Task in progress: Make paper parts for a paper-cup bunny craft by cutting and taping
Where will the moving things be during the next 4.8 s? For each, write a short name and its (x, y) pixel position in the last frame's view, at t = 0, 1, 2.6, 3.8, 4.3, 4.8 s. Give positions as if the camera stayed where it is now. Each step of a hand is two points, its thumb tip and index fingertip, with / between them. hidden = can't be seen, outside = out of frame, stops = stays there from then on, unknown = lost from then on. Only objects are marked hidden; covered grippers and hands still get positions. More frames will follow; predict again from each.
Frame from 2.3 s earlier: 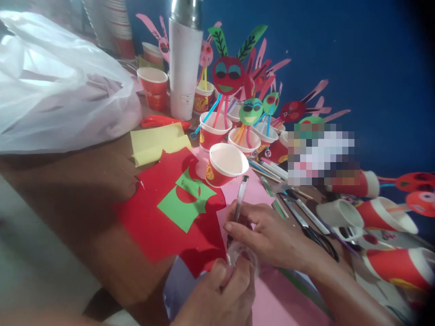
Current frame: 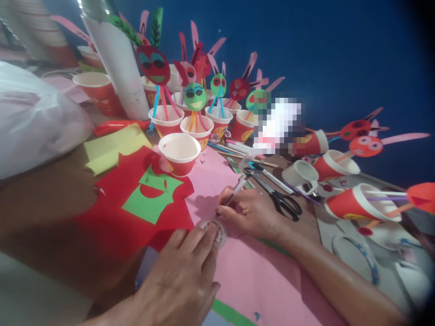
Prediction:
clear pen with black tip: (231, 195) (267, 260) (211, 306) (272, 257) (264, 227) (233, 193)
left hand: (224, 275)/(222, 242) (204, 254)/(225, 238) (202, 254)/(213, 256) (204, 251)/(227, 234) (205, 264)/(223, 236) (219, 259)/(222, 243)
right hand: (219, 209)/(219, 212) (240, 252)/(237, 255) (204, 267)/(201, 275) (241, 251)/(238, 256) (240, 231)/(237, 235) (218, 204)/(221, 209)

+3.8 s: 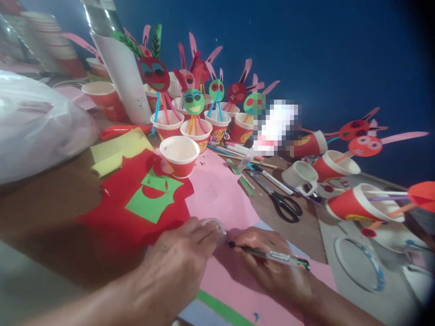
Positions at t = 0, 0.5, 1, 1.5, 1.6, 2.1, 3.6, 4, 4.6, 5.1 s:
clear pen with black tip: (269, 255) (261, 226) (230, 193) (212, 196) (208, 198) (188, 206) (244, 203) (257, 203) (267, 210) (268, 201)
small roll of tape: (214, 231) (211, 232) (212, 233) (221, 232) (219, 232) (212, 242) (183, 231) (199, 206) (208, 191) (224, 186)
left hand: (202, 250)/(226, 233) (204, 262)/(222, 235) (218, 258)/(221, 242) (229, 254)/(230, 242) (231, 256)/(232, 246) (225, 257)/(223, 252) (178, 239)/(195, 218) (195, 215)/(203, 171) (198, 175)/(214, 174) (200, 170)/(215, 178)
right hand: (238, 250)/(236, 254) (238, 230)/(234, 234) (216, 204)/(219, 209) (198, 207)/(204, 213) (194, 211)/(200, 216) (181, 220)/(186, 228) (232, 201)/(226, 201) (244, 189)/(230, 187) (238, 198)/(241, 178) (236, 193)/(242, 184)

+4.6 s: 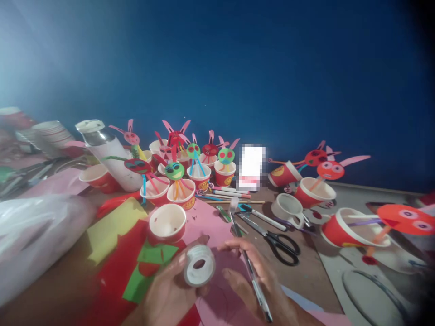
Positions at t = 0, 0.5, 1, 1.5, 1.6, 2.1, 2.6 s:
clear pen with black tip: (254, 283) (254, 268) (261, 260) (254, 271) (253, 278) (252, 274) (272, 265)
small roll of tape: (199, 265) (213, 257) (223, 245) (217, 260) (214, 266) (208, 274) (218, 243)
right hand: (226, 271)/(226, 247) (224, 265)/(229, 250) (231, 255)/(239, 244) (233, 269)/(234, 253) (225, 272)/(230, 256) (230, 275)/(232, 253) (246, 244)/(247, 241)

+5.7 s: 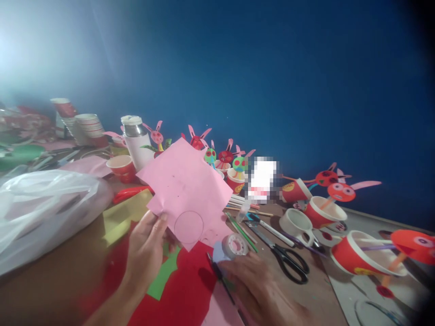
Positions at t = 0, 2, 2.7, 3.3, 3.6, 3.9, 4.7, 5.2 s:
pink paper sheet with cut edges: (187, 190) (170, 180) (177, 197) (174, 200) (178, 198) stops
black-handled scissors: (279, 253) (254, 251) (218, 254) stops
left hand: (173, 216)/(172, 223) (186, 202)/(186, 194) (198, 219)/(198, 223) (199, 219)/(204, 217) (194, 220)/(201, 215) (195, 218)/(201, 209) stops
right hand: (234, 279)/(221, 265) (260, 297)/(239, 251) (208, 288)/(201, 255) (217, 288)/(216, 246) (212, 293)/(207, 254) (213, 290)/(209, 250) (214, 291)/(211, 270) (211, 292)/(209, 272)

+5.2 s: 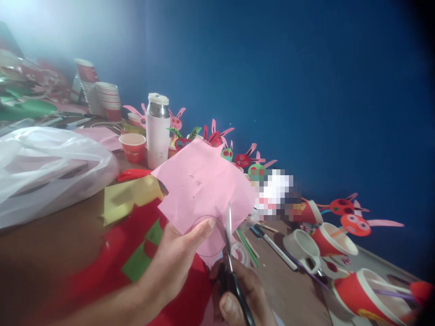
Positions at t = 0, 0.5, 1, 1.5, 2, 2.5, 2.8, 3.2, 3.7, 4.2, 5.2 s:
pink paper sheet with cut edges: (204, 193) (205, 193) (208, 191) (209, 194) (211, 192) (214, 195) (214, 195) (217, 199) (216, 202) (215, 200) (224, 212)
left hand: (218, 218)/(223, 209) (216, 221)/(220, 216) (219, 221)/(220, 227) (216, 222)/(220, 219) (216, 222)/(219, 217) (219, 224)/(219, 220) (218, 223)/(218, 218) (218, 226)/(221, 216) (216, 228)/(219, 220) (216, 228)/(218, 218) (218, 243)/(226, 228)
right hand: (221, 306)/(213, 279) (220, 310)/(210, 285) (224, 306)/(213, 280) (224, 309)/(214, 289) (222, 309)/(214, 286) (225, 311)/(218, 289) (226, 313)/(222, 294) (225, 314)/(220, 294) (224, 316)/(220, 298) (225, 319)/(220, 300) (222, 314)/(217, 301)

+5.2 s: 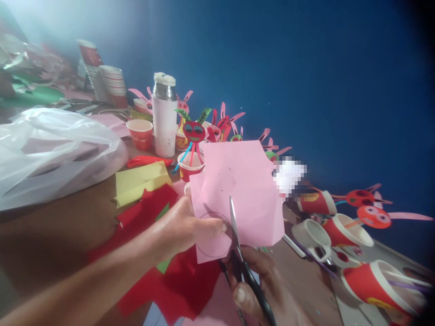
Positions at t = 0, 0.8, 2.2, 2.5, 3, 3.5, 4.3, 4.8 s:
pink paper sheet with cut edges: (236, 197) (235, 197) (230, 205) (230, 204) (222, 206) (221, 208) (227, 207) (235, 206)
black-handled scissors: (237, 253) (241, 251) (239, 255) (239, 255) (243, 257) (246, 266) (245, 277) (242, 276)
left hand: (230, 227)/(238, 213) (235, 224)/(242, 202) (229, 230)/(235, 225) (225, 231)/(232, 226) (224, 229)/(229, 232) (222, 237)/(226, 249) (224, 236)/(218, 256) (224, 245)/(207, 265)
right hand: (234, 293)/(228, 280) (233, 290)/(232, 275) (234, 291)/(226, 277) (233, 291)/(228, 280) (247, 285)/(238, 286) (254, 318)/(250, 307) outside/(239, 314) outside/(233, 307)

